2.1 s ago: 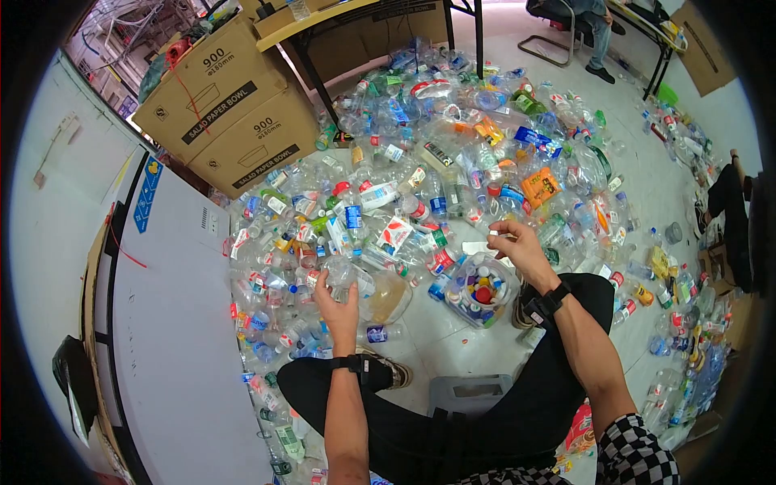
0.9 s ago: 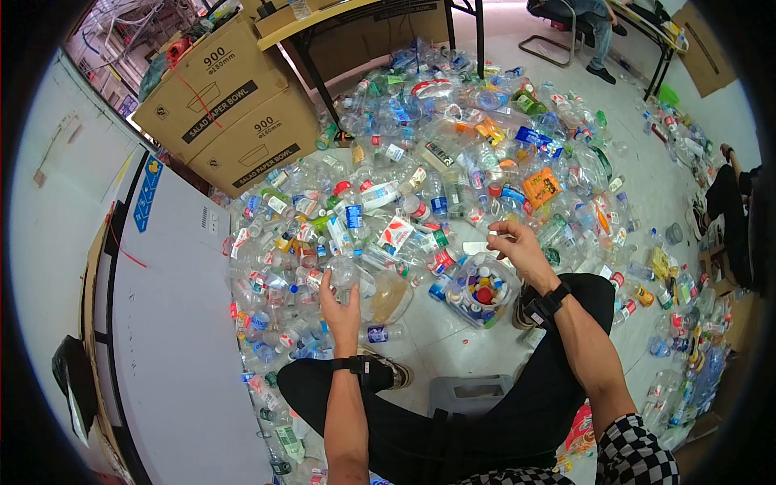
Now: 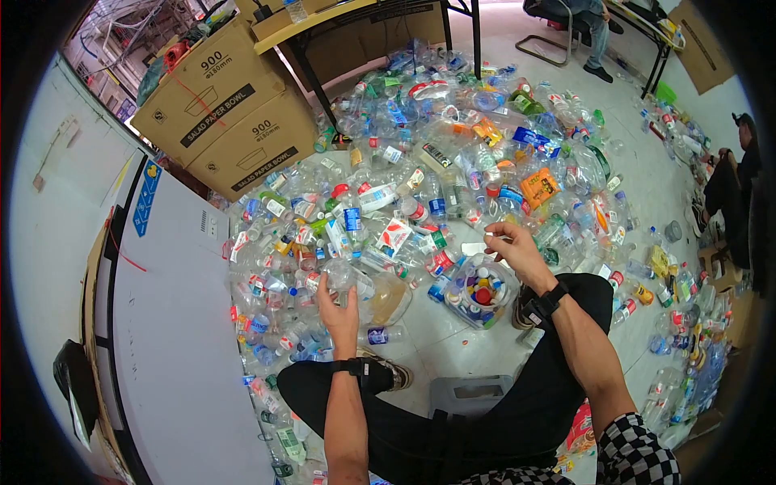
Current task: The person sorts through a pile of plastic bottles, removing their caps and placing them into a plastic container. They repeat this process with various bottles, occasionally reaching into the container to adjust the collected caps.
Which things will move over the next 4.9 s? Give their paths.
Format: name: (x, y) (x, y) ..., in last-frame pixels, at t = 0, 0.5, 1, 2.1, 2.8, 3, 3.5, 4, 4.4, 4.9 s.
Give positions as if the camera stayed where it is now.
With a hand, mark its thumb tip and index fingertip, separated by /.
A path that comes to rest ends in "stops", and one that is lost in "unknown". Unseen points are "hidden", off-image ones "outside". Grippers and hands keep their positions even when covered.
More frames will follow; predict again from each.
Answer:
clear bottle with white and blue label: (338, 276) (337, 276) (336, 277) (402, 282) (406, 278) (411, 278) (416, 279) (415, 277) (419, 276) (428, 275)
white bottle cap: (489, 235) (490, 239) (488, 244) (461, 272) (453, 275) (457, 270) (464, 263) (463, 259) (469, 258) (475, 260)
left hand: (352, 289)/(323, 273) (351, 289)/(322, 275) (350, 289)/(321, 275) (365, 286)/(359, 284) (371, 283)/(375, 286) (369, 283)/(377, 283) (368, 283)/(381, 282) (366, 282)/(382, 284) (369, 283)/(386, 284) (387, 291)/(384, 277)
right hand: (488, 238)/(486, 232) (489, 246)/(484, 236) (488, 251)/(485, 243) (463, 282)/(458, 267) (457, 284)/(451, 266) (461, 280)/(455, 262) (464, 263)/(462, 254) (462, 273)/(459, 249) (465, 262)/(472, 261) (473, 248)/(483, 258)

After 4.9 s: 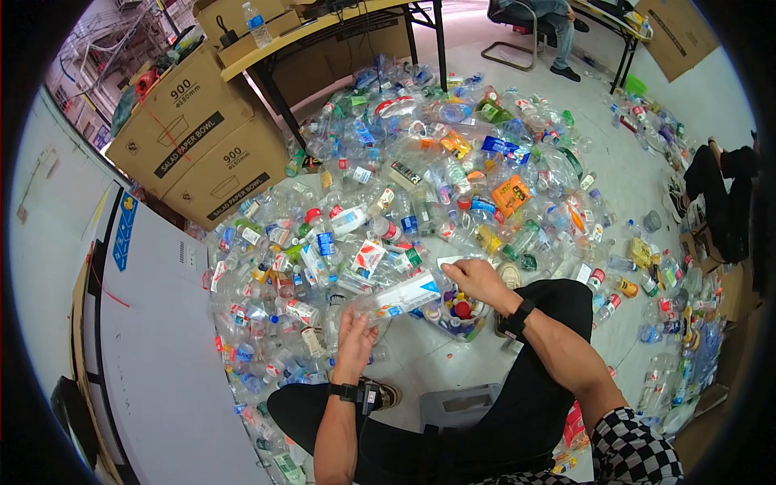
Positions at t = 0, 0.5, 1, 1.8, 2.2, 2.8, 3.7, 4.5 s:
white bottle cap: (447, 278) (444, 275) (460, 290) (443, 272) (442, 275) (441, 276) (445, 271) (443, 268)
left hand: (362, 315)/(359, 301) (359, 315)/(355, 301) (366, 317)/(363, 302) (350, 312)/(353, 303) (347, 312)/(351, 300) (347, 308)/(365, 304) (355, 318)/(348, 297) (347, 315)/(348, 299)
right hand: (444, 267)/(455, 275) (444, 266)/(450, 279) (449, 259)/(457, 280) (444, 282)/(437, 267) (444, 286)/(435, 268) (441, 289)/(434, 272) (445, 275)/(441, 273) (442, 276)/(437, 271)

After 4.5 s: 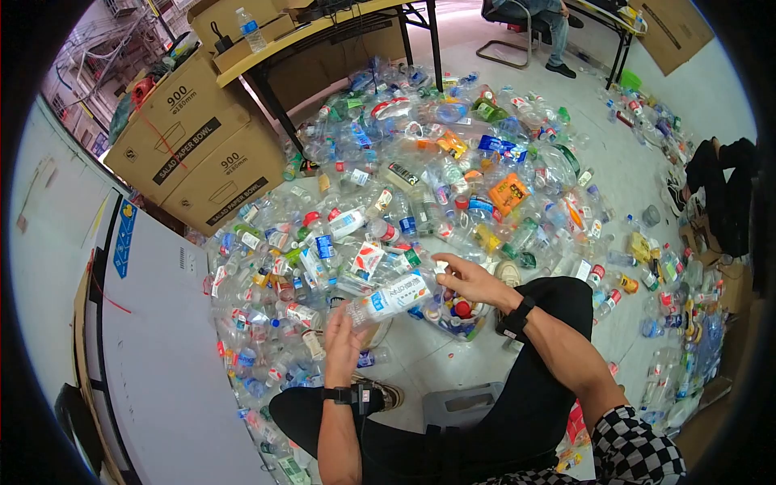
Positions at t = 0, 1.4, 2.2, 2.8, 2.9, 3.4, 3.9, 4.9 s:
clear bottle with white and blue label: (393, 297) (376, 274) (294, 275) stops
white bottle cap: (440, 268) (393, 237) hidden hidden hidden hidden hidden hidden
left hand: (347, 317)/(347, 301) (327, 314)/(345, 305) (386, 329)/(383, 325) (400, 347)/(395, 340) (400, 350)/(395, 343) (404, 360)/(397, 353) (408, 367)/(406, 368) (410, 361)/(407, 360)
right hand: (440, 276)/(434, 271) (452, 251)/(455, 275) (470, 252)/(469, 249) (611, 329)/(610, 328) (597, 351)/(597, 352) (587, 345)/(583, 350) (580, 301)/(577, 294) (588, 301)/(591, 295)

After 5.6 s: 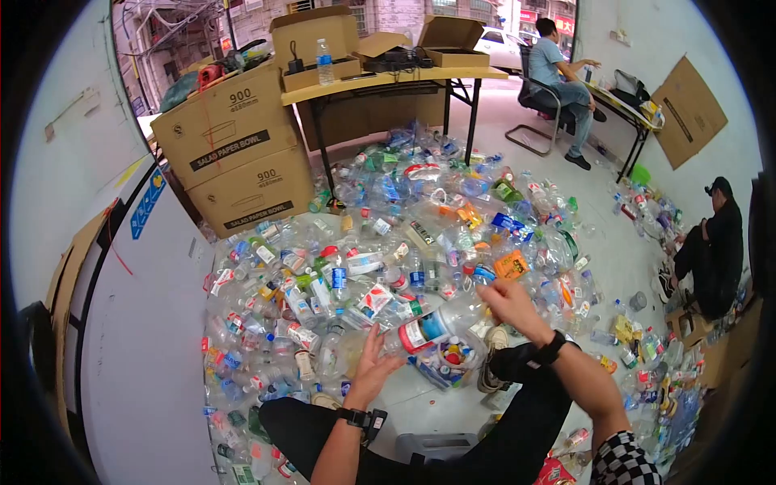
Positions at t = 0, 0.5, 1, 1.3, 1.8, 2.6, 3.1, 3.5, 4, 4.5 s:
clear bottle with red label: (434, 327) (410, 345) (422, 343) (419, 351) (411, 350) (411, 349) (392, 347) (322, 356) (319, 364) (320, 364)
left hand: (398, 358)/(383, 328) (370, 371)/(364, 341) (378, 358)/(380, 343) (370, 358)/(388, 359) (359, 354)/(378, 366) (370, 355)/(381, 355) (347, 357)/(355, 351) (285, 372)/(298, 371) (282, 378)/(292, 378) (285, 375)/(292, 376)
right hand: (482, 289)/(492, 306) (458, 312)/(461, 332) (465, 311)/(469, 326) (460, 321)/(463, 329) (452, 331)/(447, 322) (455, 332)/(453, 322) (447, 334)/(444, 323) (455, 326)/(453, 316) (449, 323)/(455, 324) (447, 319)/(456, 328)

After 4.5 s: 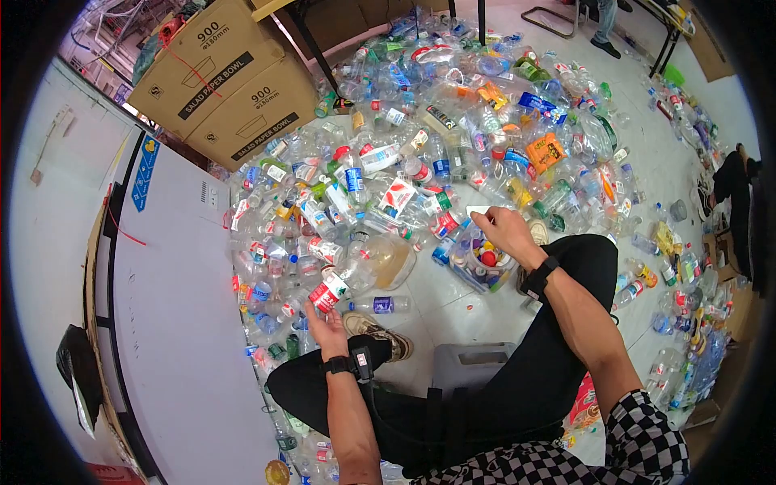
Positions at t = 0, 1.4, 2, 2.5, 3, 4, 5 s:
clear bottle with red label: (337, 284) (333, 272) (340, 259) (349, 238) (350, 237) (410, 256) (419, 257)
left hand: (304, 302)/(314, 300) (303, 281)/(285, 290) (319, 265)/(289, 267) (350, 241)/(318, 229) (358, 242)/(322, 230) (369, 262)/(367, 265) (387, 265)/(391, 265)
right hand: (476, 215)/(488, 226) (485, 215)/(495, 222) (498, 217)/(505, 222) (504, 220)/(511, 226) (500, 222)/(509, 228) (477, 252)/(474, 234) (472, 254)/(471, 238)

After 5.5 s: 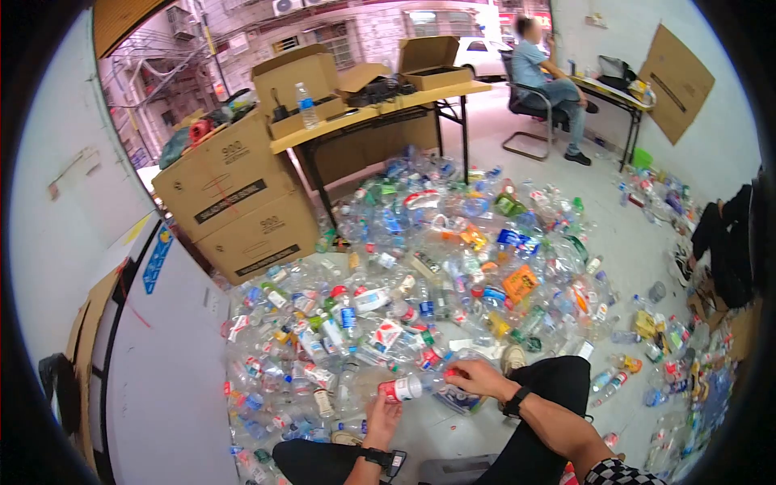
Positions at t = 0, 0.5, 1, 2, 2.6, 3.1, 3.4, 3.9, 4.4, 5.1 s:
clear bottle with red label: (410, 386) (412, 384) (414, 385) (419, 379) (418, 382) (417, 380) (417, 379) (418, 377) (425, 382) (304, 361)
red bottle cap: (450, 375) (451, 370) (454, 369) (459, 362) (456, 365) (459, 362) (459, 361) (460, 356) (474, 367) (285, 326)
left hand: (382, 390)/(387, 390) (370, 388)/(380, 388) (373, 389)/(384, 389) (375, 388)/(382, 384) (373, 387)/(386, 390) (371, 387)/(380, 383) (371, 388)/(381, 383) (381, 391)/(380, 381) (398, 404)/(384, 377) (314, 395)/(335, 383)
right hand: (449, 380)/(448, 370) (452, 379)/(447, 367) (455, 379)/(451, 366) (461, 369)/(456, 357) (458, 371)/(455, 358) (459, 369)/(457, 359) (460, 366)/(458, 357) (462, 360)/(462, 354) (470, 356)/(475, 371) (465, 358)/(464, 370)

